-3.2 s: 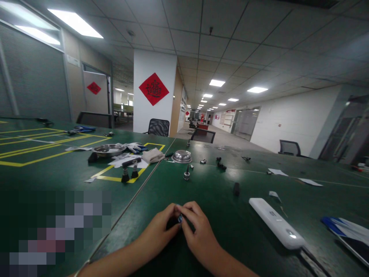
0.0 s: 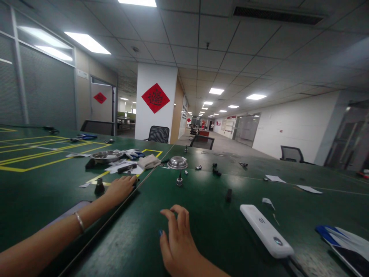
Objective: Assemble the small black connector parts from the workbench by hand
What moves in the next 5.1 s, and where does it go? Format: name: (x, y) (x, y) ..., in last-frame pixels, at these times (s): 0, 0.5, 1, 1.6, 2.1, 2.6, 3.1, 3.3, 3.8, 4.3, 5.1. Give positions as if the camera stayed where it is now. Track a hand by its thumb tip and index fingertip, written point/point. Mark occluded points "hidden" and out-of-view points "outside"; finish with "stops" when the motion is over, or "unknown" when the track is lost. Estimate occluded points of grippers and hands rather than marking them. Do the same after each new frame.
small black connector: (140, 195) (153, 203) (149, 214) (154, 224) (150, 228) (148, 230) (148, 230) (148, 230) (147, 230) (148, 230) (144, 199)
right hand: (168, 238)/(161, 213) (168, 240)/(161, 215) (168, 237)/(161, 221) (170, 229)/(165, 222) (165, 235)/(152, 223) (162, 239)/(152, 228) (163, 237)/(152, 228) (163, 236)/(152, 226) (163, 237)/(151, 227) (162, 238)/(154, 225) (171, 232)/(169, 210)

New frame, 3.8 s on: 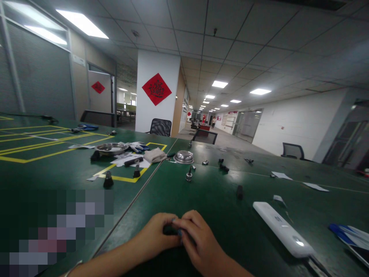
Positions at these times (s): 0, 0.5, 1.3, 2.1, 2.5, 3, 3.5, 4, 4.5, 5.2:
small black connector: (171, 229) (171, 228) (161, 194) (130, 183) (117, 179) stops
small black connector: (137, 172) (137, 172) (137, 172) (137, 172) (138, 171) (146, 178) (153, 184) (170, 209) (177, 224) (175, 226)
left hand: (183, 240)/(183, 237) (181, 239)/(183, 234) (159, 199)/(162, 194) (132, 173)/(130, 168) (145, 175)/(145, 171) unknown
right hand: (184, 235)/(172, 225) (183, 236)/(174, 222) (194, 230)/(191, 208) (188, 243)/(181, 217) (188, 244)/(179, 218) (186, 245)/(176, 220) (185, 245)/(175, 222) (182, 232)/(179, 206) (189, 230)/(177, 220) (186, 227)/(175, 221)

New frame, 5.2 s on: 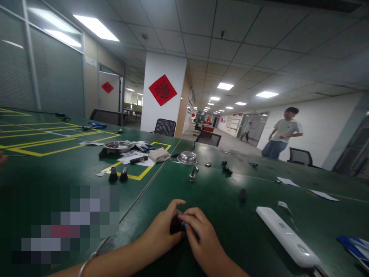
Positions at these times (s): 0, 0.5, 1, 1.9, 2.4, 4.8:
small black connector: (113, 175) (113, 175) (113, 175) (113, 175) (113, 175) (120, 171)
small black connector: (178, 224) (180, 221) (180, 223) (179, 223) (179, 224) (144, 172)
left hand: (180, 235)/(187, 206) (185, 231)/(184, 203) (185, 232)/(185, 205) (187, 233)/(187, 207) (185, 233)/(187, 208) (117, 171)/(115, 172)
right hand: (189, 226)/(178, 219) (190, 227)/(181, 210) (188, 228)/(177, 217) (188, 225)/(179, 220) (188, 227)/(179, 219) (183, 258)/(171, 246)

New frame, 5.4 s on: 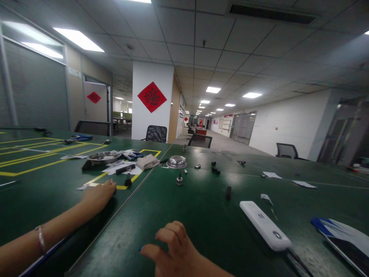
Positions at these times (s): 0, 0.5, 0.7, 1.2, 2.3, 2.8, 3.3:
small black connector: (111, 192) (135, 196) (142, 202) (169, 226) (156, 225) stops
left hand: (110, 190)/(113, 191) (134, 198)/(138, 196) (142, 202)/(144, 201) (161, 237)/(175, 221) (161, 234)/(163, 217) (163, 239)/(168, 214) (163, 239)/(170, 211)
right hand: (154, 263)/(143, 253) (156, 263)/(143, 251) (156, 261)/(144, 249) (175, 236)/(169, 213) (175, 216)/(173, 219) (173, 226)/(162, 220) (167, 231)/(155, 221)

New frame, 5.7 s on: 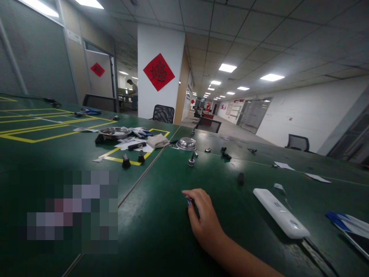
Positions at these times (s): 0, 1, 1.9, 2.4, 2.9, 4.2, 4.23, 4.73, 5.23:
small black connector: (189, 202) (199, 196) (184, 204) (180, 203) (183, 204) (190, 201) (191, 201) (188, 201) (186, 202)
right hand: (192, 205)/(182, 195) (197, 200)/(191, 190) (190, 207)/(177, 199) (187, 207)/(176, 196) (189, 205)/(179, 193) (187, 204)/(180, 193) (187, 204)/(182, 190) (189, 204)/(184, 196) (189, 205)/(183, 201)

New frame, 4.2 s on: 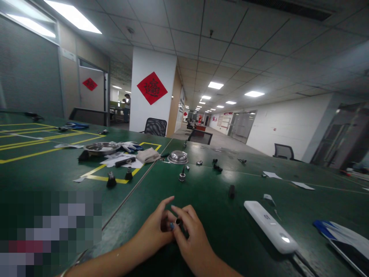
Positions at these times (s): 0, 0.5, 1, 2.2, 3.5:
small black connector: (178, 222) (175, 223) (171, 225) (135, 182) (125, 184)
left hand: (177, 234)/(175, 200) (180, 234)/(176, 201) (175, 233)/(176, 198) (136, 183)/(139, 184) (176, 265)/outside
right hand: (176, 226)/(170, 210) (179, 226)/(173, 217) (179, 227)/(171, 223) (194, 228)/(189, 204) (196, 235)/(185, 212)

